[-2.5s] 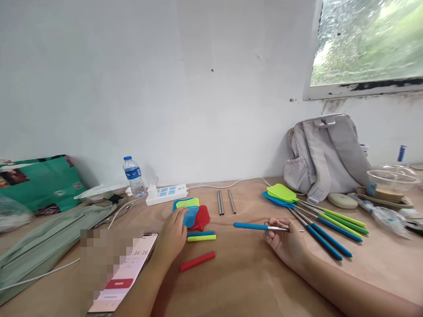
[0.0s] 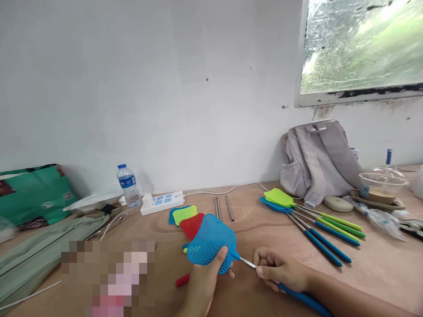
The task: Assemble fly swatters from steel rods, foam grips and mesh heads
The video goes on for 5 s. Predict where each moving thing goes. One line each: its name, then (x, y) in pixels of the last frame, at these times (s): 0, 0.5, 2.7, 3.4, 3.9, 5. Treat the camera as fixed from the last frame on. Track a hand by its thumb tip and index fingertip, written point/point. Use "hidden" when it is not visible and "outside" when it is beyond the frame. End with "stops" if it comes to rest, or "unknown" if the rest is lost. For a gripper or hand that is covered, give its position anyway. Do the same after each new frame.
steel rod with blue foam grip: (281, 286) (286, 293) (312, 239) stops
blue mesh swatter head: (213, 244) (211, 252) (275, 204) stops
red foam grip: (185, 279) (185, 279) (185, 279) (185, 279) (204, 273) (223, 273)
steel rod: (229, 208) (229, 208) (229, 208) (228, 209) (227, 219) (261, 263)
left hand: (229, 247)/(224, 254) (232, 260)/(223, 258) (201, 254)/(209, 247) (191, 246)/(207, 241) (206, 273)/(215, 278) (229, 272)/(232, 273)
right hand: (256, 271)/(259, 274) (254, 283)/(263, 283) (292, 220)/(289, 219) (233, 227)/(227, 224) (235, 235)/(226, 237) (245, 272)/(241, 271)

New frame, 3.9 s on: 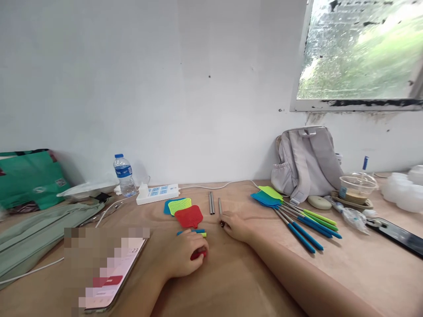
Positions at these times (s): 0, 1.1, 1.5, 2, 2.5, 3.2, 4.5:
red foam grip: (198, 255) (215, 256) (213, 259) (210, 249) (227, 260) (229, 255) (249, 223)
steel rod: (221, 211) (249, 247) (251, 250) (236, 244) (243, 251) (242, 251) hidden
left hand: (199, 256)/(207, 261) (220, 257)/(222, 258) (223, 260)/(222, 262) (214, 250)/(220, 249) (230, 264)/(234, 265) (225, 254)/(225, 257) (180, 216)/(180, 211)
right hand: (227, 227)/(219, 228) (234, 257)/(231, 256) (235, 261)/(229, 260) (241, 250)/(234, 246) (244, 271)/(239, 253) (243, 264)/(237, 256) (249, 235)/(246, 237)

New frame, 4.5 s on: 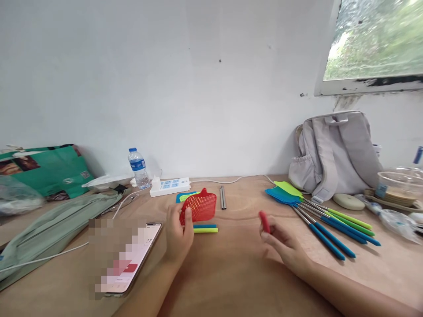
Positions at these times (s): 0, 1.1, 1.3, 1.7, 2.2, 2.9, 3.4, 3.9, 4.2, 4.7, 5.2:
red foam grip: (264, 221) (283, 208) (286, 208) (289, 210) (286, 211) (297, 220) (322, 241) (325, 240) (297, 219) (277, 227) (319, 209)
steel rod: hidden (265, 226) (264, 227) (268, 236) (267, 235) (267, 225) (277, 240) (282, 244) (271, 227) (250, 223) (296, 192)
red mesh swatter head: (199, 207) (241, 266) (241, 265) (241, 275) (245, 273) (231, 233) (235, 242) (238, 249) (234, 238) (209, 217) (267, 174)
left hand: (190, 209)/(190, 204) (235, 241)/(235, 244) (234, 241)/(234, 245) (236, 246)/(234, 251) (239, 243)/(237, 250) (233, 240)/(233, 243) (237, 251)/(235, 270) (241, 257)/(230, 286) (236, 246)/(241, 260) (193, 217)/(215, 225) (211, 222)/(225, 221)
right hand: (264, 233)/(261, 234) (272, 210)/(273, 223) (271, 211)/(274, 222) (269, 216)/(277, 227) (266, 219)/(275, 229) (269, 216)/(279, 228) (272, 232)/(285, 250) (276, 235)/(288, 255) (271, 215)/(278, 219) (276, 231)/(274, 228) (315, 210)/(302, 204)

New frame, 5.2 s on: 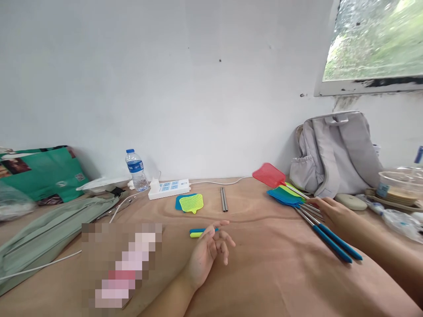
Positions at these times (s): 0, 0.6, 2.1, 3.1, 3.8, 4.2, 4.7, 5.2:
red foam grip: (325, 210) hidden (341, 236) stops
steel rod: (299, 193) (309, 209) stops
red mesh swatter head: (269, 175) (284, 190) (280, 191) stops
lime green foam grip: (200, 235) (200, 235) (210, 236) (215, 239) (216, 246) (216, 244) (217, 246) (214, 238)
steel rod: (225, 199) (225, 199) (225, 199) (229, 209) (231, 231) (251, 241) (251, 236) (252, 234)
left hand: (214, 226)/(228, 225) (225, 236)/(233, 237) (209, 239)/(216, 236) (215, 243)/(222, 242) (217, 247)/(224, 246) (218, 246)/(223, 246) (224, 244)/(227, 248) (222, 237)/(229, 234)
right hand: (319, 211)/(306, 205) (304, 220)/(303, 217) (232, 210)/(227, 213) (245, 241)/(228, 229) (241, 248)/(224, 241) (238, 245)/(233, 244) (239, 241)/(236, 241) (238, 237)/(234, 236)

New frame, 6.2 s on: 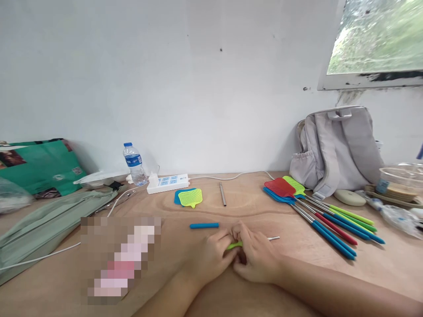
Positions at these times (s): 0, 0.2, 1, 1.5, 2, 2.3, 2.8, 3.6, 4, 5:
lime green foam grip: (230, 247) (228, 241) (226, 243) (223, 249) (282, 225) (284, 218) (284, 211) (287, 201) (281, 207) (267, 205)
steel rod: (258, 241) (254, 236) (248, 238) (244, 237) (255, 225) (257, 224) (257, 221) (257, 218) (254, 218) (247, 235)
lime green mesh swatter head: (190, 197) (190, 197) (190, 197) (190, 197) (191, 198) (192, 200) (188, 202) (185, 211) (221, 283) (223, 286)
left hand: (235, 248)/(239, 246) (232, 242)/(235, 243) (233, 242)/(231, 248) (193, 219)/(203, 214) (183, 219)/(196, 209) (190, 213)/(193, 209) (191, 213)/(190, 211) (166, 201)/(166, 201) (240, 248)/(230, 243) (244, 262)/(231, 248)
right hand: (244, 256)/(234, 242) (243, 248)/(234, 239) (249, 240)/(242, 231) (242, 247)/(239, 235) (249, 225)/(246, 222) (251, 221)/(246, 221) (253, 214)/(248, 219) (257, 207)/(252, 215) (256, 211)/(251, 218) (247, 226)/(246, 234)

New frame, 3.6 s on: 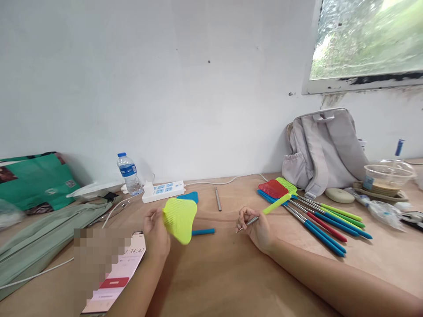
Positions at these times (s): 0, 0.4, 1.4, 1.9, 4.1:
lime green foam grip: (277, 203) (272, 209) (259, 208) (253, 207) (245, 220)
steel rod: (250, 222) (247, 221) (241, 240) (245, 246) (242, 247)
lime green mesh swatter head: (180, 218) (214, 290) (217, 294) (235, 296) hidden
left hand: (161, 210)/(161, 209) (233, 253)/(225, 249) (238, 267)/(225, 253) (247, 265)/(226, 258) (246, 267)/(235, 277)
right hand: (250, 210)/(245, 219) (249, 214)/(244, 222) (241, 230)/(240, 239) (238, 230)/(241, 246) (239, 200)/(246, 208)

